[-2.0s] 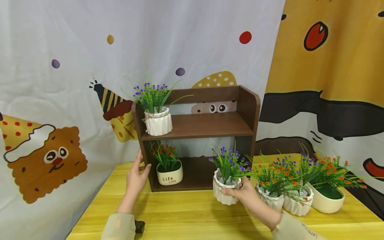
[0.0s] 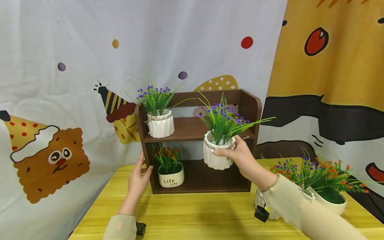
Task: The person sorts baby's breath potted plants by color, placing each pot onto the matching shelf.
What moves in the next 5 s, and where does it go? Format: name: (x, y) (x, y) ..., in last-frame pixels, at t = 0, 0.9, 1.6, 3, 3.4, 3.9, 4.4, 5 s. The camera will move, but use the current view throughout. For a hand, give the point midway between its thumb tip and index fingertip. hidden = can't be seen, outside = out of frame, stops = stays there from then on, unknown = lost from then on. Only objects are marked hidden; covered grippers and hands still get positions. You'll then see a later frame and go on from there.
purple baby's breath in white ribbed pot: (219, 143) (209, 119) (201, 112) (192, 110) (192, 112) (191, 113) stops
right hand: (220, 144) (209, 118) (201, 110) (192, 108) (192, 110) (192, 111) (192, 112) (200, 113)

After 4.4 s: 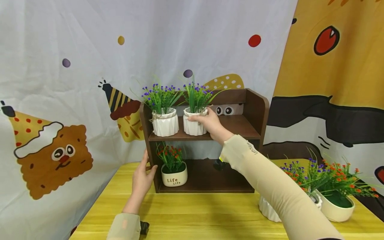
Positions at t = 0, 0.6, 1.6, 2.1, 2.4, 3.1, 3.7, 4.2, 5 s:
orange baby's breath in white ribbed pot: (268, 205) (268, 205) (268, 205) (268, 205) (268, 205) (268, 205) (276, 195) (274, 194) (271, 194)
right hand: (197, 112) (205, 112) (238, 191) (245, 215) (260, 214) (292, 207) (283, 202) unknown

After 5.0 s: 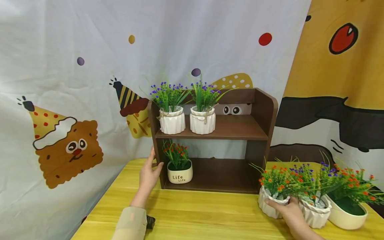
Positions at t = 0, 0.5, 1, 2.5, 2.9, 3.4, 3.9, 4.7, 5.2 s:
orange baby's breath in white ribbed pot: (275, 196) (274, 194) (269, 184) (241, 183) (227, 185) (216, 186) (212, 184) (208, 172) (207, 166)
right hand: (279, 197) (279, 195) (271, 186) (242, 181) (228, 184) (219, 189) (214, 187) (209, 172) (208, 165)

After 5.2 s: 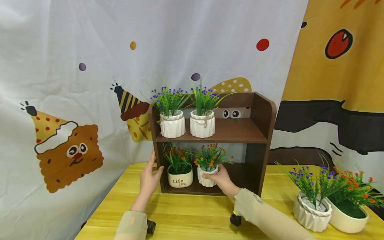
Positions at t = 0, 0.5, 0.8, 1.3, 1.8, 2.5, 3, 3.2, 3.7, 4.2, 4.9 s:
right hand: (209, 168) (207, 167) (208, 167) (207, 170) (207, 170) (222, 178) (250, 195) (264, 197) (301, 209) (339, 209) (328, 203)

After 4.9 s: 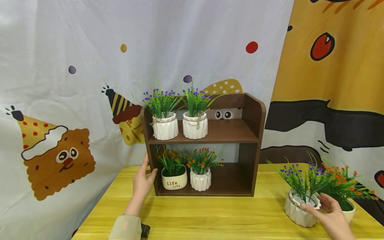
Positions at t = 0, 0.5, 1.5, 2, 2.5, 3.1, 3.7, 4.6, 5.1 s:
purple baby's breath in white ribbed pot: (304, 201) (304, 200) (304, 200) (303, 191) (303, 184) (304, 176) (305, 167) (312, 154) (310, 149)

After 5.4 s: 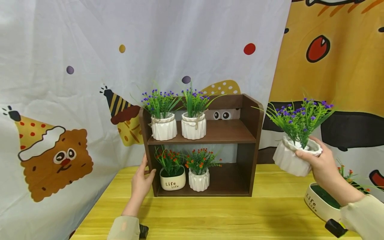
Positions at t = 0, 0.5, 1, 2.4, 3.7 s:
purple baby's breath in white ribbed pot: (299, 145) (280, 138) (261, 128) (231, 115) (226, 117)
right hand: (302, 144) (282, 137) (262, 126) (231, 113) (228, 113)

